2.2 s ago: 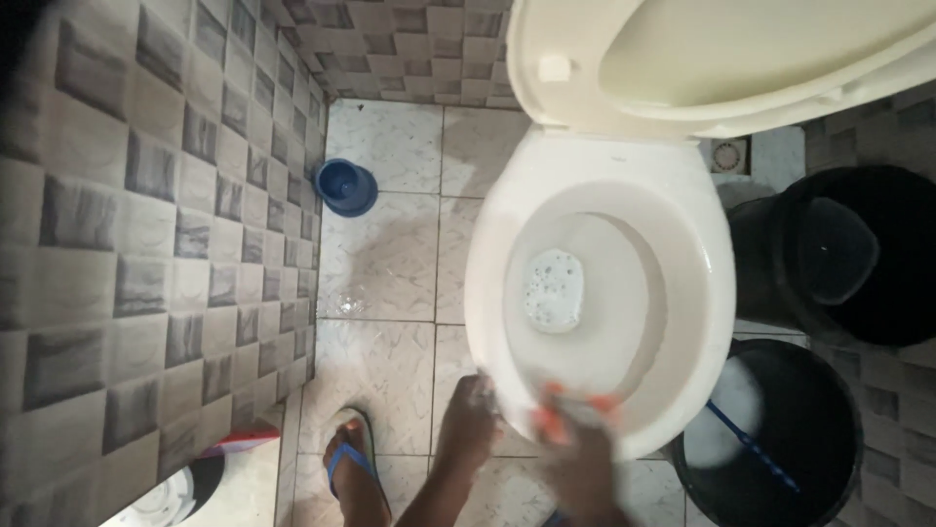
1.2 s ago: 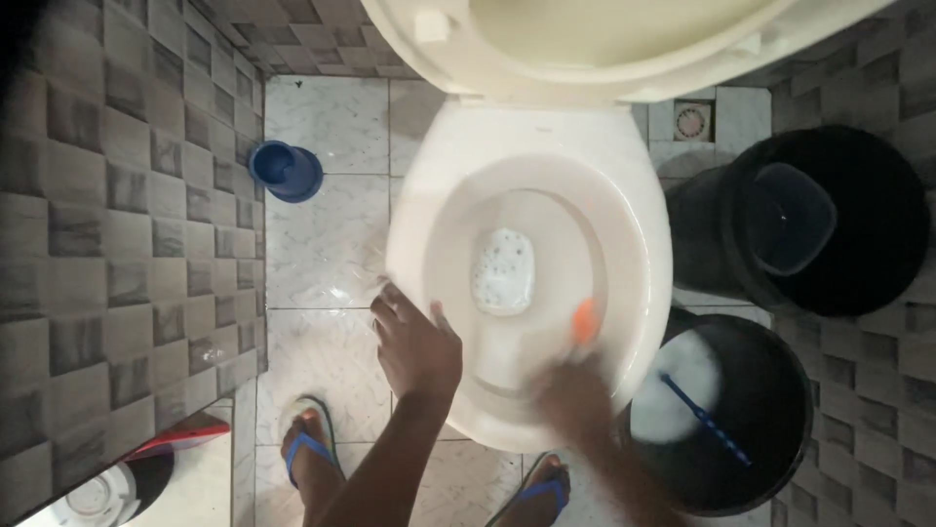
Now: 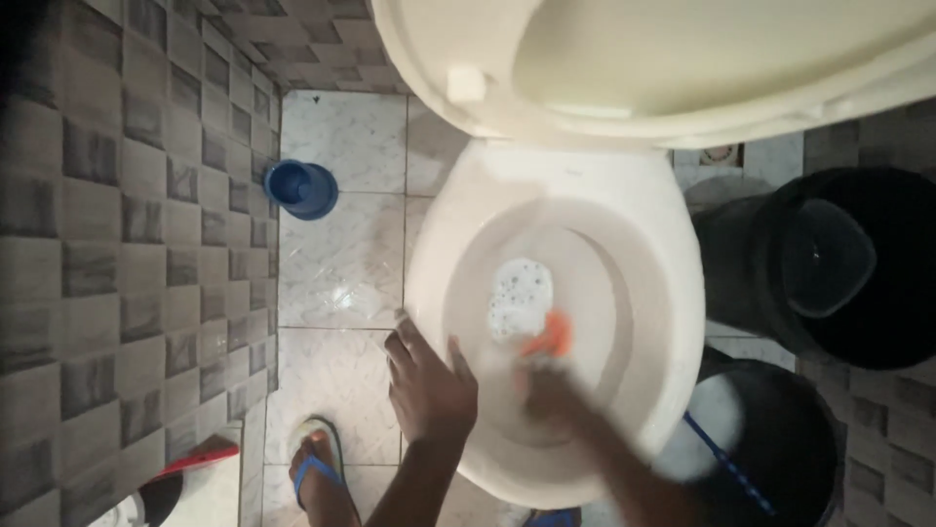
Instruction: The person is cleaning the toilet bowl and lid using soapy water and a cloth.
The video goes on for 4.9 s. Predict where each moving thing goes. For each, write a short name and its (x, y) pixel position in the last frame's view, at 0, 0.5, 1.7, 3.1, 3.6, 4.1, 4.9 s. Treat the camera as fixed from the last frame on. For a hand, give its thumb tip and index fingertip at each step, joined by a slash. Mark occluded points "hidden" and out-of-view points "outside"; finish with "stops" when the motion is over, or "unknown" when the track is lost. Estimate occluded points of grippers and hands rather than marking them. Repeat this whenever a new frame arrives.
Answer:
orange cloth: (550, 337) (511, 311) (540, 252) (607, 156) (665, 177) (673, 359) (644, 289)
right hand: (534, 340)/(544, 321) (501, 343)/(505, 316) (552, 275)/(552, 270) (540, 207)/(582, 158) (633, 246)/(652, 181) (639, 375)/(718, 346) (502, 450)/(502, 414)

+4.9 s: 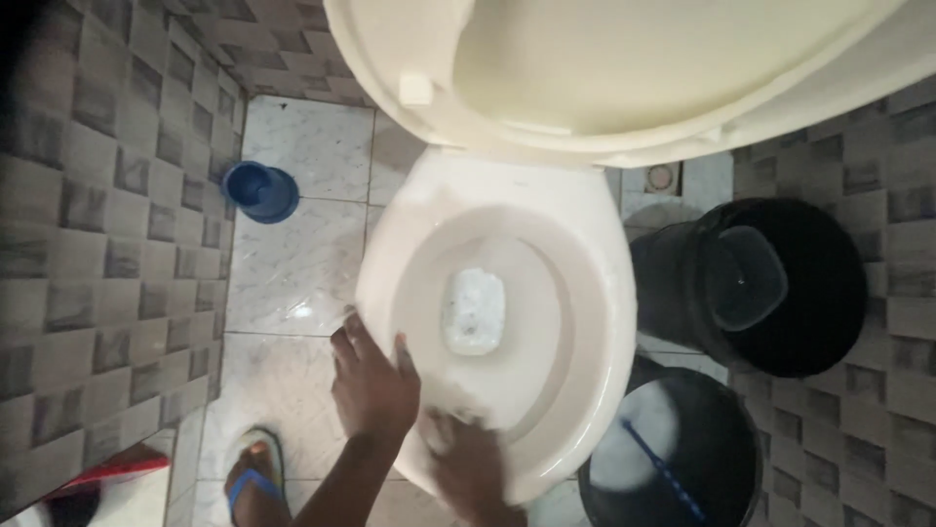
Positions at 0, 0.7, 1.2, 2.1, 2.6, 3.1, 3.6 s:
orange cloth: (578, 297) (550, 225) (377, 234) (487, 450) (460, 434) (530, 298) (680, 203)
cream toilet seat ring: (600, 88) (600, 88) (600, 88) (600, 88) (640, 55) outside (635, 0)
left hand: (401, 337)/(347, 310) (392, 343)/(341, 311) (359, 349)/(353, 335) (278, 306)/(397, 295) (414, 61)/outside (416, 28)/outside (405, 97)/(372, 29)
right hand: (442, 451)/(444, 415) (548, 240)/(560, 206) (359, 261)/(382, 213) (485, 449)/(481, 423) (443, 436)/(449, 416) (525, 327)/(530, 293) (649, 210)/(667, 173)

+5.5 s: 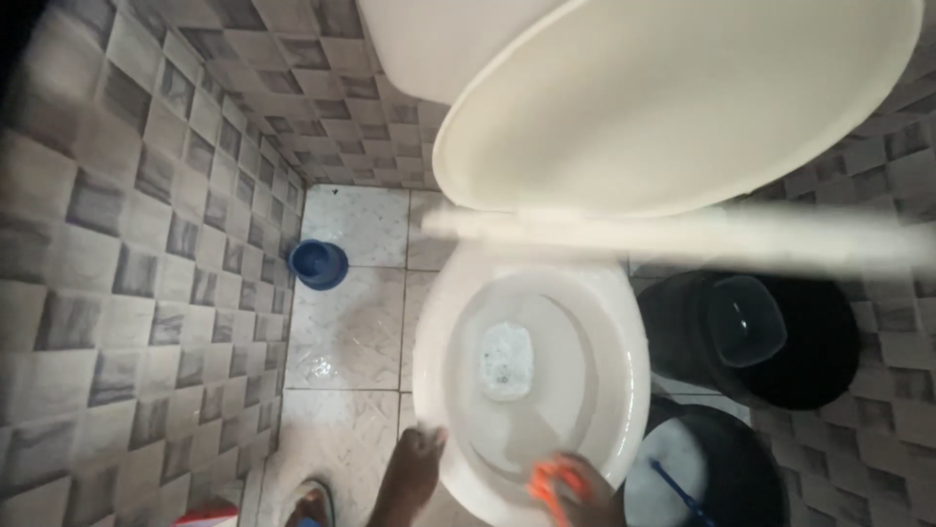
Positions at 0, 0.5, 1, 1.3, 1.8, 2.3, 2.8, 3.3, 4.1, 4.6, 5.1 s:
orange cloth: (557, 483) (675, 496) (504, 457) (442, 304) (463, 444) (676, 416) (574, 449) (635, 423) outside outside outside
cream toilet seat ring: (673, 239) (673, 239) (673, 239) (673, 239) (673, 239) (673, 239) (673, 239) (551, 362) (619, 263) (605, 124) (632, 140)
left hand: (436, 424)/(419, 426) (437, 435)/(426, 418) (434, 419)/(423, 408) (426, 419)/(424, 400) (382, 438)/(386, 426) (476, 451)/(451, 400) (536, 466)/(525, 417) (533, 468)/(540, 437) (482, 67)/(576, 131) outside outside
right hand: (551, 480)/(556, 456) (684, 520)/(675, 509) (486, 475)/(495, 436) (443, 321)/(441, 284) (422, 497)/(421, 472) (655, 415)/(679, 387) (577, 435)/(629, 444) unknown

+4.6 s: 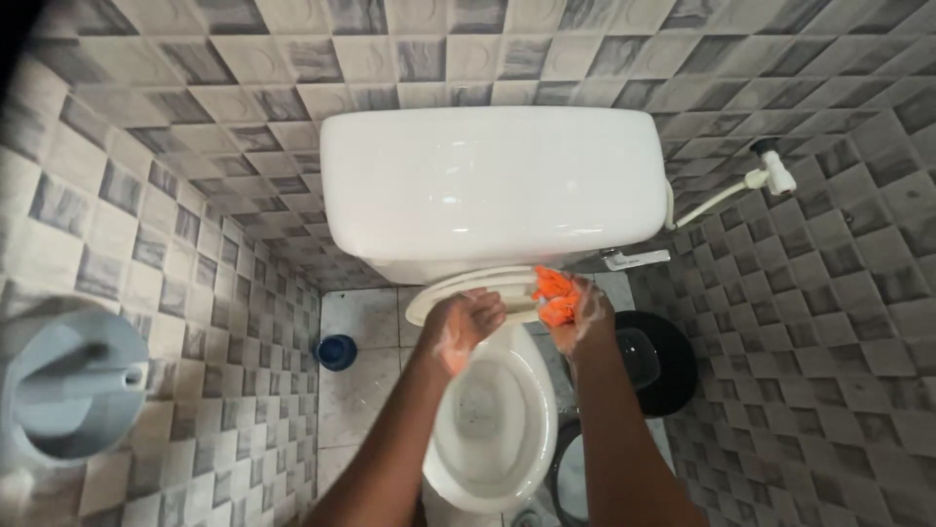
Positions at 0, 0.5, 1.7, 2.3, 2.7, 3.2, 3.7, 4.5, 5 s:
orange cloth: (556, 296) (579, 317) (553, 331) (561, 309) (564, 286) (572, 295) (579, 307) hidden hidden
cream toilet seat ring: (500, 303) (525, 323) (502, 324) (504, 317) (518, 302) (530, 310) (530, 311) (522, 315) (518, 313)
cream toilet lid: (490, 280) (490, 280) (490, 280) (506, 288) (511, 277) stops
left hand: (466, 293)/(484, 292) (483, 335)/(484, 326) (453, 336)/(459, 340) (451, 320)/(450, 305) (491, 299)/(481, 295) (499, 299)/(487, 301) (500, 311)/(487, 302) (481, 312)/(487, 301) (479, 308)/(482, 303)
right hand: (569, 300)/(572, 277) (591, 287)/(575, 291) (577, 302)/(559, 305) (554, 310)/(559, 297) (561, 288)/(564, 273) (573, 295)/(569, 286) (575, 307)/(579, 287) (585, 300)/(574, 282) (581, 302)/(582, 292)

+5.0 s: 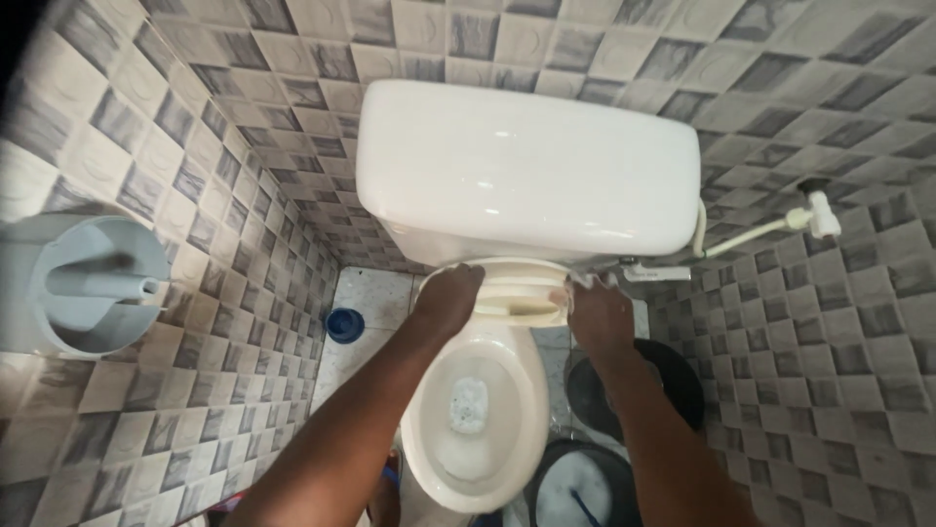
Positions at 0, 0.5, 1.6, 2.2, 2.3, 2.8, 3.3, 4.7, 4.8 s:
orange cloth: hidden (592, 295) (577, 304) (586, 322) (580, 325) (563, 327) (458, 364) (511, 338) (537, 326)
left hand: (471, 284)/(475, 280) (465, 277)/(468, 276) (476, 284)/(470, 275) (474, 288)/(466, 276) (472, 284)/(465, 278) (471, 291)/(460, 283) (453, 285)/(446, 278) (439, 282)/(443, 270) (446, 283)/(447, 274)
right hand: (576, 297)/(579, 287) (584, 294)/(595, 284) (556, 301)/(579, 278) (569, 317)/(592, 305) (566, 322)/(585, 307) (551, 325)/(561, 316) (460, 334)/(460, 342) (514, 323)/(522, 318) (530, 317)/(542, 310)

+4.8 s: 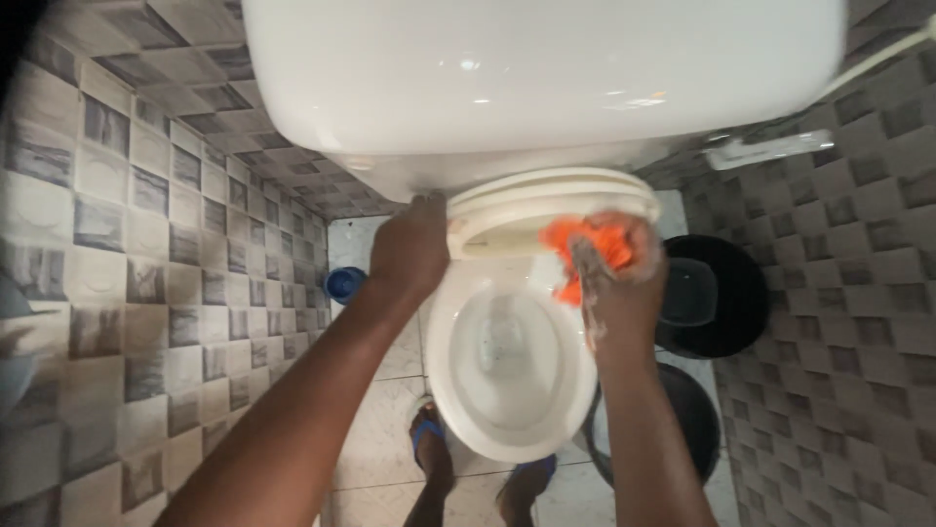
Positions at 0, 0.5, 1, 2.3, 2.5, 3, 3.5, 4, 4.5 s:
orange cloth: (585, 252) (659, 195) (654, 240) (652, 235) (565, 210) (596, 168) (489, 235) (487, 239) (459, 253)
cream toilet seat ring: (541, 225) (581, 240) (591, 252) (594, 242) (587, 239) (559, 249) (556, 242) (529, 249) (518, 245)
cream toilet lid: (547, 184) (574, 202) (582, 237) (584, 228) (578, 227) (553, 226) (549, 216) (523, 225) (513, 225)
left hand: (442, 223)/(441, 210) (526, 221)/(506, 196) (568, 264)/(537, 232) (567, 253)/(540, 221) (549, 242)/(540, 211) (597, 179)/(588, 170) (474, 202)/(482, 205) (497, 211)/(494, 212) (457, 232)/(457, 222)
right hand: (573, 242)/(588, 229) (635, 192)/(638, 178) (666, 209)/(645, 213) (652, 205)/(649, 201) (582, 199)/(578, 204) (586, 175)/(596, 156) (601, 165)/(594, 154) (561, 185)/(578, 199) (574, 189)/(584, 206)

